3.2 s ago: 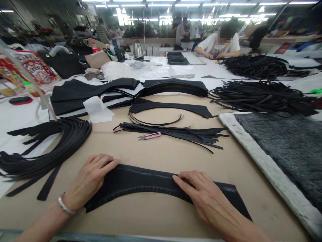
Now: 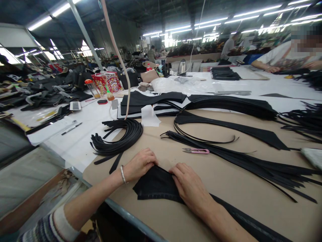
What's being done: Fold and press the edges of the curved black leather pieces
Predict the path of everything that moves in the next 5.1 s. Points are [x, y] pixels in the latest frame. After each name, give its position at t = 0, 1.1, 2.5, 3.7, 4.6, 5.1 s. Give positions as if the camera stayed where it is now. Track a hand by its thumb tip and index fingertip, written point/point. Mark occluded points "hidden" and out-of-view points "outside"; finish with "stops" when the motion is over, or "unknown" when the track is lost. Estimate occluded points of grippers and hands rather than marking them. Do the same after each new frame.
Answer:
curved black leather piece: [199, 198] [202, 201] [209, 199] [236, 213] [248, 218] [250, 220]
left hand: [155, 163]/[158, 167] [158, 175]/[168, 172] [171, 180]/[187, 182] [215, 204]/[237, 206] [230, 209]/[254, 215] [251, 225]/[285, 228]
right hand: [175, 176]/[170, 178] [177, 181]/[172, 179] [223, 203]/[214, 197] [258, 223]/[250, 216] outside/[284, 236] outside

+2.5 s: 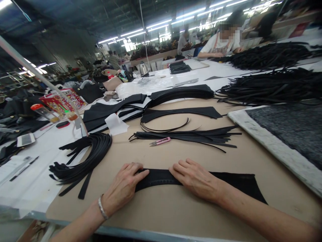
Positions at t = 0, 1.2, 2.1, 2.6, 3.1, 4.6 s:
curved black leather piece: [169, 177] [186, 179] [192, 179] stops
left hand: [136, 176]/[151, 172] [171, 179]/[187, 174] [181, 179]/[197, 174] [197, 183]/[216, 174] [199, 181]/[218, 173] [206, 183]/[221, 175]
right hand: [178, 176]/[172, 174] [200, 179]/[196, 177] [221, 182]/[216, 180] [238, 182]/[231, 180] [245, 182]/[234, 178] [258, 185]/[244, 174]

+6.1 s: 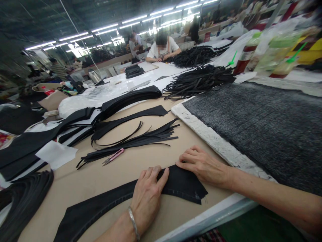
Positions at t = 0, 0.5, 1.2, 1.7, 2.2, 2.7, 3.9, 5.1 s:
curved black leather piece: [137, 188] [135, 189] [133, 189] [132, 190] [132, 189] [131, 189] [132, 189] [122, 209]
left hand: [155, 181]/[169, 169] [161, 180]/[174, 166] [163, 181]/[176, 171] [166, 184]/[175, 172] [164, 185]/[174, 171] [157, 185]/[168, 171] [162, 182]/[174, 166] [141, 232]/[150, 208]
right hand: [184, 167]/[178, 167] [190, 163]/[178, 160] [185, 165]/[178, 163] [182, 166]/[179, 166] [182, 165]/[182, 166] [186, 166]/[183, 166] [188, 166]/[183, 160] [182, 197]/[166, 189]

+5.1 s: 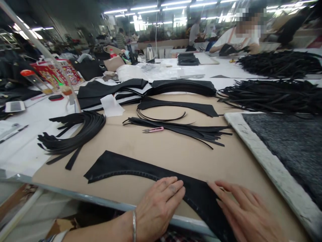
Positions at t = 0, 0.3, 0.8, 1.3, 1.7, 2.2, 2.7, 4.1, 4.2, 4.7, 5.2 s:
curved black leather piece: [160, 175] [151, 171] [144, 170] [152, 174] [152, 173] [152, 173] [149, 183] [144, 183] [145, 182] [144, 182] [143, 185]
left hand: [175, 202]/[188, 190] [160, 185]/[166, 172] [146, 179]/[154, 170] [162, 175]/[170, 170] [207, 186]/[212, 184] [211, 180]/[215, 186] [209, 183]/[212, 186] [203, 194]/[213, 193] [202, 193]/[212, 192] [200, 187]/[206, 193] [200, 186]/[203, 194]
right hand: [227, 203]/[210, 185] [202, 194]/[182, 178] [196, 187]/[181, 175] [215, 194]/[211, 179] [219, 195]/[217, 180] [222, 190]/[223, 174] [226, 200]/[219, 189] [215, 197]/[209, 191] [213, 196]/[210, 194] [214, 195]/[211, 197] [208, 196]/[209, 200]

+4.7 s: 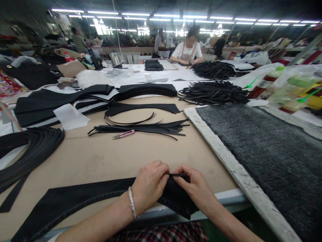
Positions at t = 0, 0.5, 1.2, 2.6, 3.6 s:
curved black leather piece: [112, 188] [111, 191] [110, 192] [119, 189] [120, 189]
left hand: [165, 174]/[170, 178] [165, 173]/[168, 179] [158, 184]/[165, 181] [159, 189]/[172, 176] [161, 188]/[172, 176]
right hand: [175, 176]/[175, 179] [172, 179]/[173, 182] [180, 178]/[172, 176] [190, 178]/[179, 170] [189, 181]/[182, 171]

